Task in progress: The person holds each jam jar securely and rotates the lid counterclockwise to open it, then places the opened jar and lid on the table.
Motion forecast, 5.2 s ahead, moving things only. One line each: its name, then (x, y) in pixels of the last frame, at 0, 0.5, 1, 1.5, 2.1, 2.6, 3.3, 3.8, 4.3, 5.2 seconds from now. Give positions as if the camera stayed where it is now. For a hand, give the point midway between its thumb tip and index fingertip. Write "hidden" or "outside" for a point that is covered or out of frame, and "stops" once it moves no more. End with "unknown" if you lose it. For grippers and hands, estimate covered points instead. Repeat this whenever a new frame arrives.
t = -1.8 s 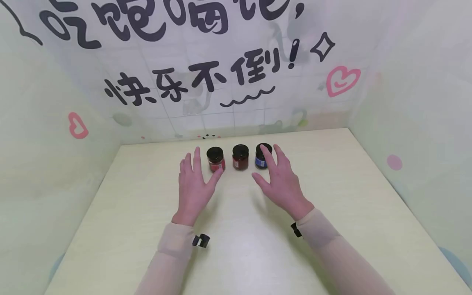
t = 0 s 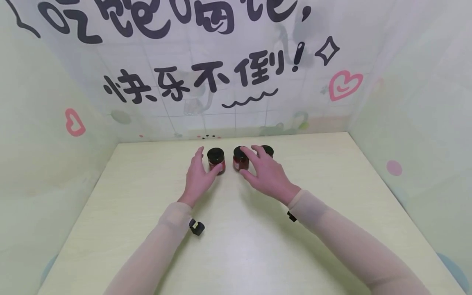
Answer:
glass jam jar with pink-red label: (216, 162) (216, 162) (216, 162) (216, 162) (216, 163) (217, 164) (217, 168) (220, 169) (223, 171) (228, 176)
black jar lid with white inside: (215, 154) (215, 154) (215, 154) (215, 155) (217, 156) (220, 157) (221, 161) (225, 163) (228, 163) (233, 172)
left hand: (205, 155) (208, 154) (212, 156) (213, 161) (214, 161) (216, 162) (215, 166) (218, 169) (222, 171) (228, 177)
right hand: (234, 159) (232, 159) (230, 158) (229, 157) (227, 155) (228, 154) (229, 151) (228, 150) (225, 151) (227, 163)

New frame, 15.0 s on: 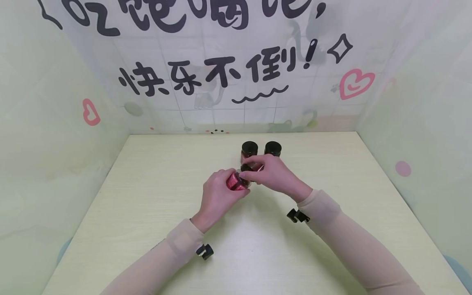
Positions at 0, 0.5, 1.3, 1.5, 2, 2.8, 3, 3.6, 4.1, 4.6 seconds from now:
glass jam jar with pink-red label: (237, 181) (238, 182) (238, 183) (239, 183) (239, 184) (238, 183) (238, 181) (236, 180) (228, 179) (223, 177)
black jar lid with white inside: (247, 172) (247, 173) (248, 173) (250, 176) (250, 176) (250, 175) (251, 174) (256, 174) (262, 175) (269, 175)
left hand: (238, 183) (238, 184) (239, 185) (240, 186) (239, 186) (238, 184) (237, 184) (232, 183) (226, 181) (220, 179)
right hand: (234, 170) (235, 171) (235, 172) (236, 172) (237, 174) (237, 173) (238, 171) (244, 172) (252, 173) (260, 174)

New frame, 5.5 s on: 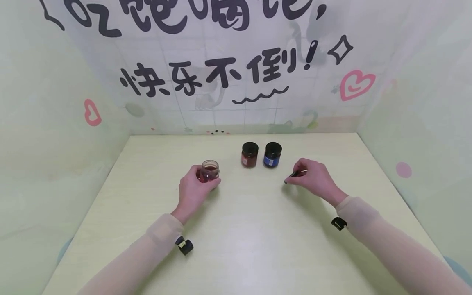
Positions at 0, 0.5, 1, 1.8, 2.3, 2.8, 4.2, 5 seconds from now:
glass jam jar with pink-red label: (209, 173) (200, 171) (192, 167) (182, 164) stops
black jar lid with white inside: (291, 176) (303, 175) (312, 175) (323, 174) stops
left hand: (207, 175) (198, 172) (189, 168) (181, 165) (179, 165) (179, 165) (180, 151) (186, 147)
right hand: (283, 177) (298, 177) (308, 179) (315, 174) (316, 174) (315, 180) (312, 161) (308, 152)

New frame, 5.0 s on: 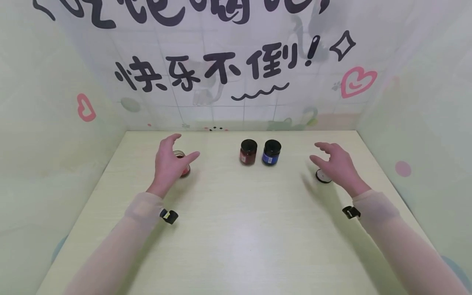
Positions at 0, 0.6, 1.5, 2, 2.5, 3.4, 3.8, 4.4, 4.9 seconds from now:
left hand: (183, 144) (193, 144) (213, 148) (222, 152) (231, 152) (238, 151) (241, 152) (245, 153) (244, 155)
right hand: (307, 150) (299, 148) (281, 143) (272, 145) (268, 145) (260, 142) (258, 140) stops

